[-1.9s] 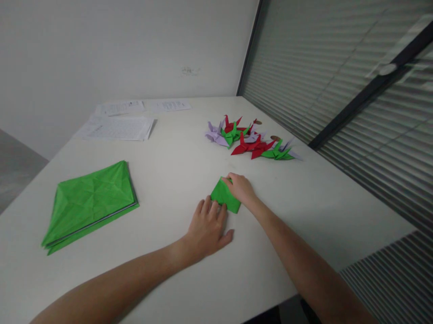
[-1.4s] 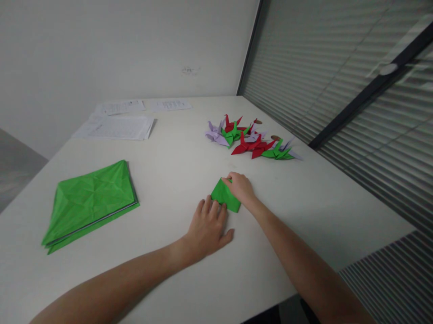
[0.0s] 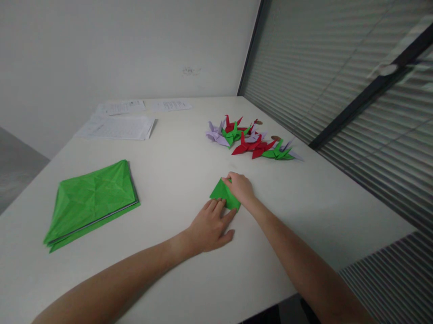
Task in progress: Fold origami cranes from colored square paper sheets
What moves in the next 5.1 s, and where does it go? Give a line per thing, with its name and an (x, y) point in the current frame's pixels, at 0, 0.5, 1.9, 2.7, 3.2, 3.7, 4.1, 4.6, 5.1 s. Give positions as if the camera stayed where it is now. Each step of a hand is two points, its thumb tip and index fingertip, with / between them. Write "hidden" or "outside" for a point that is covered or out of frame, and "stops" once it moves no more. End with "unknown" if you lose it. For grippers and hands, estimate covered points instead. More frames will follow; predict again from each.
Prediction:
folded green origami paper: (226, 194) (226, 195) (227, 193) (228, 193) (227, 194) (226, 191) (223, 188) (218, 185) (211, 179)
left hand: (234, 233)/(236, 210) (234, 234)/(237, 211) (234, 233)/(239, 212) (234, 233)/(239, 212) (234, 233)/(239, 212) (235, 233)/(238, 208) (230, 225)/(227, 220) (227, 218)/(226, 215) (224, 213)/(226, 197)
right hand: (223, 178)/(227, 181) (224, 179)/(227, 181) (225, 175)/(231, 178) (232, 166)/(238, 170) (220, 176)/(228, 182) (227, 178)/(229, 182) (223, 200)/(221, 190) (225, 187)/(220, 175) (230, 192)/(223, 182)

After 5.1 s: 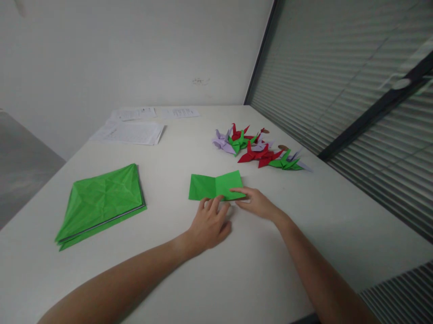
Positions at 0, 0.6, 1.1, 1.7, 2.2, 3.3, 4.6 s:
folded green origami paper: (216, 186) (217, 193) (220, 198) stops
left hand: (229, 222)/(231, 206) (227, 222)/(229, 206) (231, 229)/(231, 218) (231, 228)/(229, 225) (230, 225)/(224, 228) (229, 225)/(223, 227) (217, 215)/(228, 209)
right hand: (235, 200)/(228, 190) (240, 204)/(235, 204) (241, 201)/(240, 203) (236, 195)/(234, 196) (236, 193)/(234, 193) (234, 190)/(234, 192) (234, 190)/(234, 192)

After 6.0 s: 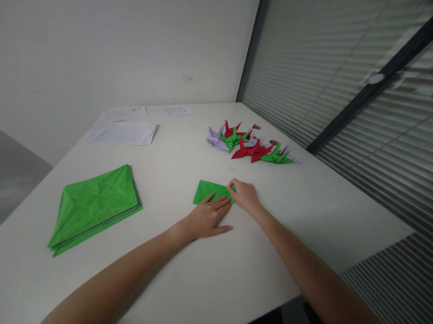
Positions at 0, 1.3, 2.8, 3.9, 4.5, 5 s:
left hand: (233, 231)/(234, 206) (231, 230)/(233, 205) (223, 212)/(223, 199) (220, 210)/(218, 206) (213, 203)/(213, 204) (219, 216)/(221, 208)
right hand: (229, 186)/(230, 187) (237, 184)/(245, 178) (233, 198)/(231, 195) (226, 202)/(221, 193) (229, 204)/(218, 200) (232, 199)/(227, 202)

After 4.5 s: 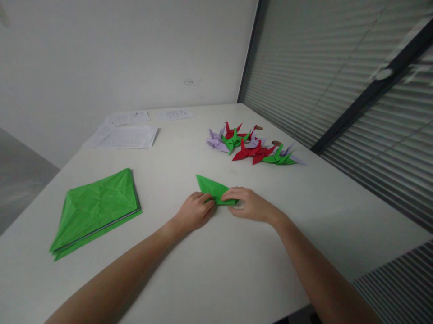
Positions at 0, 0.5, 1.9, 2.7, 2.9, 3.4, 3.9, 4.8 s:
folded green origami paper: (217, 192) (219, 194) (223, 198) stops
left hand: (214, 206)/(214, 208) (220, 220)/(222, 211) (220, 222)/(228, 218) (217, 220)/(228, 221) (217, 220)/(227, 221) (223, 231)/(231, 218) (225, 236)/(234, 217) (225, 236)/(233, 214)
right hand: (230, 207)/(219, 203) (233, 202)/(228, 205) (230, 191)/(230, 192) stops

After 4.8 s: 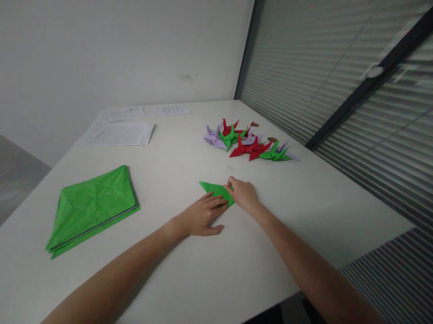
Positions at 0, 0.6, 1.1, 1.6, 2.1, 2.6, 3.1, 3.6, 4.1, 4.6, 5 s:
right hand: (226, 186)/(229, 186) (226, 186)/(229, 186) (226, 186)/(230, 186) (227, 184)/(237, 183) (229, 183)/(240, 182) (230, 183)/(240, 182) (230, 182)/(238, 182) (237, 184)/(245, 179) (231, 191)/(235, 173) (246, 181)/(250, 166) (246, 184)/(252, 167)

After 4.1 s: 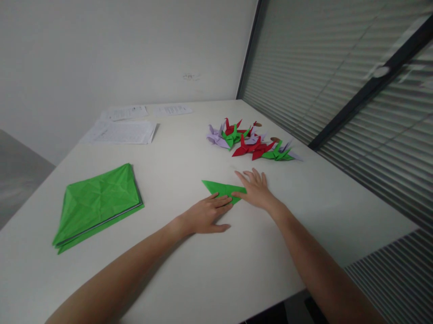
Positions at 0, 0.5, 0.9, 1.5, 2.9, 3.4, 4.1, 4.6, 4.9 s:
folded green origami paper: (225, 192) (227, 192) (227, 192) (227, 192) (212, 194) (214, 197) (218, 203) (223, 203) (224, 207)
left hand: (229, 230)/(235, 208) (229, 229)/(235, 208) (228, 229)/(234, 208) (228, 228)/(234, 209) (202, 177)/(209, 178) (202, 178)/(210, 178) (210, 182)/(215, 182) (212, 185)/(217, 191) (216, 190)/(217, 192)
right hand: (233, 191)/(237, 172) (249, 181)/(252, 165) (249, 184)/(254, 166) (247, 181)/(246, 175) (215, 203)/(217, 201) (217, 195)/(221, 198) (225, 195)/(218, 194) (225, 191)/(223, 193) (229, 192)/(224, 196)

